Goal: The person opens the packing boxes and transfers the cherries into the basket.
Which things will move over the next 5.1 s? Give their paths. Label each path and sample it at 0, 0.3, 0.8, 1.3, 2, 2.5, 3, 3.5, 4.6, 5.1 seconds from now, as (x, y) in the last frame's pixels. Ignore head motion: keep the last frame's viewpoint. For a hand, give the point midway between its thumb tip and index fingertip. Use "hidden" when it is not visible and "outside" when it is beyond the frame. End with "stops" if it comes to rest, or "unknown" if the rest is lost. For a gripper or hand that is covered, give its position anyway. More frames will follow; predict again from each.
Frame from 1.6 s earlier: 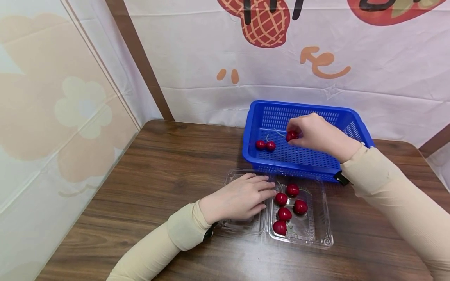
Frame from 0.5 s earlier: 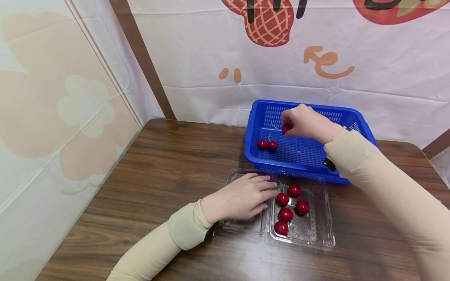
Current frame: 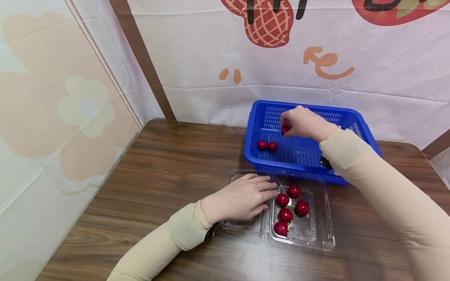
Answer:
red cherry: (285, 130) (284, 131) (283, 131) (282, 134) (284, 137) (283, 140) (283, 142) (284, 144) stops
right hand: (274, 133) (273, 134) (272, 134) (272, 138) (273, 141) (273, 142) (272, 144) stops

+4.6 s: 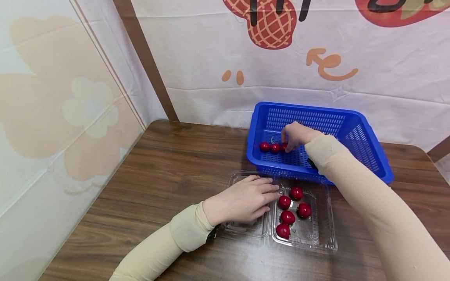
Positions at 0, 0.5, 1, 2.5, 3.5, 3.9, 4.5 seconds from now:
right hand: (276, 148) (275, 148) (275, 147) (279, 133) (280, 137) (282, 143) (291, 150)

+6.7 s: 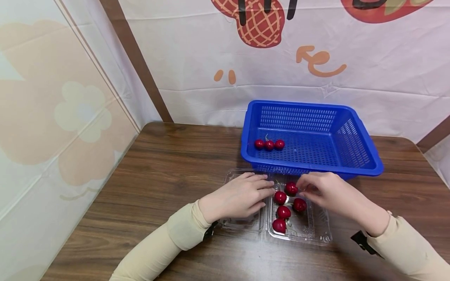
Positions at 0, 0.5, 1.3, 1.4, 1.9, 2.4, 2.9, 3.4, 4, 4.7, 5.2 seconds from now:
red cherry: (299, 205) (299, 205) (299, 205) (299, 205) (298, 204) (297, 203) (296, 203) (296, 201) (298, 199) (302, 192) (307, 189)
right hand: (289, 191) (289, 196) (289, 203) (289, 204) (288, 206) (285, 206) (285, 205) (284, 203) (286, 201) (290, 194) (295, 191)

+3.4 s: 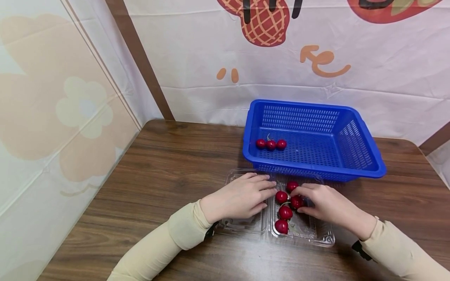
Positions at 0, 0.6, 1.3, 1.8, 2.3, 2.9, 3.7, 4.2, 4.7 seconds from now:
red cherry: (297, 201) (299, 200) (304, 193) (309, 190) (315, 187) (322, 182) (325, 168) (323, 160) (319, 150)
right hand: (286, 203) (288, 201) (292, 194) (297, 191) (303, 188) (309, 186) (311, 170) (310, 163) (307, 153)

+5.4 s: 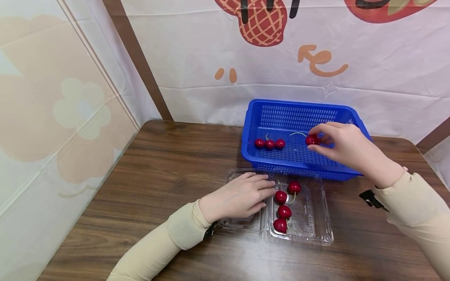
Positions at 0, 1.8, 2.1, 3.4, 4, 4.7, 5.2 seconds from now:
red cherry: (312, 140) (295, 125) (295, 125) (293, 125) (293, 130) (293, 137) (292, 140)
right hand: (299, 143) (282, 127) (282, 127) (282, 129) (282, 133) (283, 139) (282, 142)

